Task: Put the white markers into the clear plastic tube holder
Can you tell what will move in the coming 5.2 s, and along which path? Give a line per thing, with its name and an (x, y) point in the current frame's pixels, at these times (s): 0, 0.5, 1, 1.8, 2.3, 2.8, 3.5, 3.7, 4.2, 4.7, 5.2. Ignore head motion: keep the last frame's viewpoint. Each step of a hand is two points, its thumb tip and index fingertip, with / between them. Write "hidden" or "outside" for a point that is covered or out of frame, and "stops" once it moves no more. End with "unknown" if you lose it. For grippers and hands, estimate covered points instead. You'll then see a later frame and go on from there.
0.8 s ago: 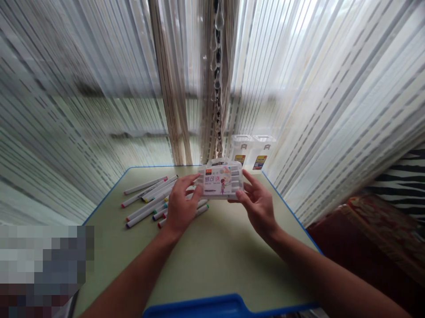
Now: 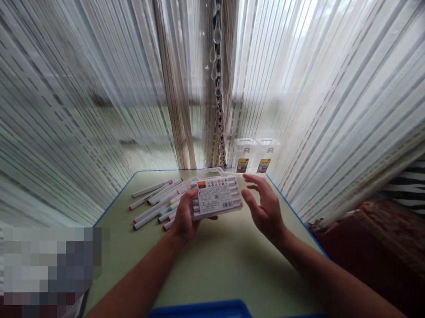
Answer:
flat clear marker case with handle: (216, 196) (224, 197) (221, 193) (224, 185) (225, 190) (225, 194) (222, 186) (222, 181) (258, 174) (256, 176) (255, 178)
left hand: (199, 188)/(210, 185) (205, 185)/(212, 190) (205, 185)/(210, 189) (209, 191)/(208, 178) (210, 188)/(211, 181) (207, 187)/(213, 191) (241, 204)/(230, 187) (230, 192)/(224, 183) (261, 182)/(253, 170) (254, 183)/(249, 174) (254, 186)/(248, 176)
right hand: (243, 192)/(240, 178) (242, 188)/(233, 192) (241, 187)/(233, 193) (238, 196)/(233, 186) (239, 190)/(234, 191) (240, 187)/(235, 195) (227, 210)/(228, 193) (232, 204)/(228, 189) (279, 185)/(273, 176) (272, 183)/(270, 176) (270, 185)/(269, 178)

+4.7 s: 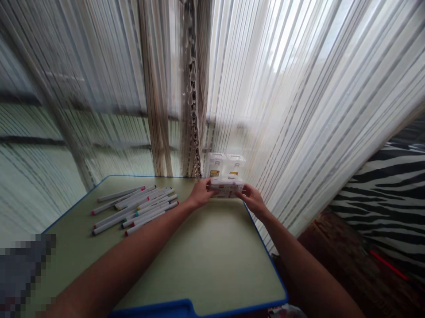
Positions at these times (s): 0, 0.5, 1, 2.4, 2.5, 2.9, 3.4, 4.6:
tall clear plastic holder with hinged lid: (216, 166) (216, 166) (216, 166) (180, 204) (179, 215) (182, 225) (184, 225) (179, 233)
left hand: (221, 193)/(218, 185) (221, 196)/(217, 187) (210, 170)/(211, 164) (192, 171)/(185, 163) (189, 180)/(184, 176) (180, 195)/(185, 187) (193, 221)/(195, 204) (190, 213)/(199, 204)
right hand: (235, 194)/(236, 188) (235, 196)/(236, 190) (239, 195)/(243, 184) (211, 186)/(212, 173) (200, 186)/(203, 169) (190, 201)/(191, 185) (191, 202)/(189, 190) (190, 205)/(190, 189)

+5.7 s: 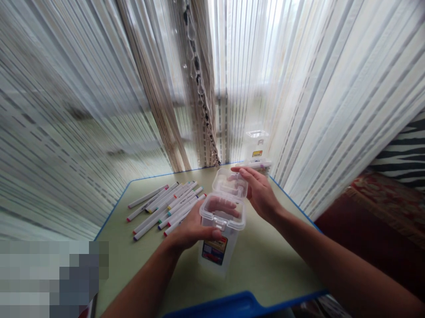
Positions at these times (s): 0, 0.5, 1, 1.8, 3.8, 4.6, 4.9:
tall clear plastic holder with hinged lid: (220, 237) (216, 224) (212, 204) (228, 200) (240, 220) stops
left hand: (221, 240)/(232, 209) (212, 227)/(220, 201) (204, 200)/(204, 186) (215, 196)/(219, 187) unknown
right hand: (240, 170)/(232, 171) (238, 180)/(232, 175) (235, 183)/(229, 176) (259, 216)/(260, 196) (263, 198)/(263, 200) (240, 174)/(238, 187) (240, 175)/(238, 188)

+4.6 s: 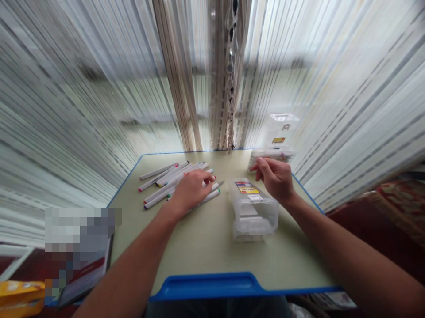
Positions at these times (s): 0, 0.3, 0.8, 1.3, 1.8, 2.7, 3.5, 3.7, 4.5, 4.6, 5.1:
white marker with blue end and gray tip: (210, 188) (205, 191) (207, 193) (208, 170) (226, 182) (233, 164) (229, 168) stops
left hand: (213, 184)/(214, 184) (214, 187)/(214, 189) (216, 191)/(213, 193) (207, 159)/(215, 166) (231, 171)/(238, 183) (218, 165)/(225, 164) (223, 172)/(224, 169) (223, 170)/(223, 171) (225, 172)/(227, 171) stops
right hand: (258, 159)/(252, 172) (257, 160)/(252, 173) (259, 158)/(253, 172) (260, 155)/(252, 167) (250, 173)/(243, 163) (251, 162)/(248, 160) (250, 166)/(248, 163) stops

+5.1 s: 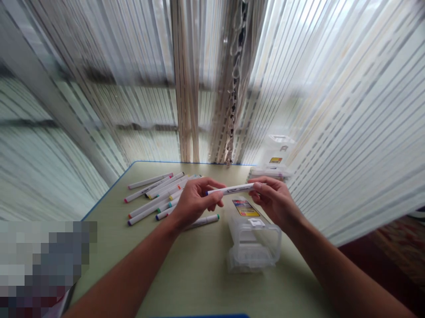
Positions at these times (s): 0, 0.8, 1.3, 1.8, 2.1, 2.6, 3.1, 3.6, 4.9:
left hand: (226, 193)/(226, 191) (224, 191)/(229, 187) (219, 196)/(230, 187) (215, 200)/(231, 187) (213, 198)/(231, 187) (219, 192)/(228, 185) (221, 190)/(225, 186) (222, 190)/(224, 185) (216, 191)/(227, 185)

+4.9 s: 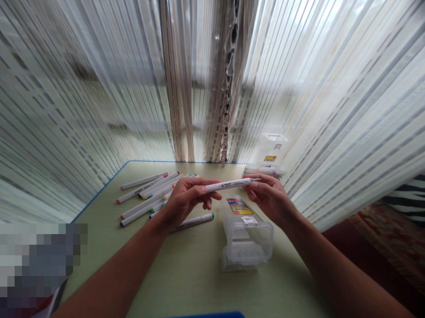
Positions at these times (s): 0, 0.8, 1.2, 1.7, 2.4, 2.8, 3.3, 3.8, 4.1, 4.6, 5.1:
left hand: (210, 190)/(220, 183) (209, 188)/(218, 183) (208, 188)/(217, 183) (208, 189)/(218, 183) (214, 189)/(220, 187) (213, 189)/(218, 194) (213, 190)/(219, 188) (215, 191)/(218, 187) (211, 190)/(217, 184) (208, 189)/(215, 182) (206, 186)/(213, 182)
right hand: (249, 185)/(245, 178) (249, 189)/(243, 179) (250, 188)/(243, 179) (247, 190)/(244, 181) (247, 195)/(248, 181) (249, 194)/(250, 184) (249, 194)/(248, 182) (248, 190)/(247, 180) (246, 187)/(246, 180) stops

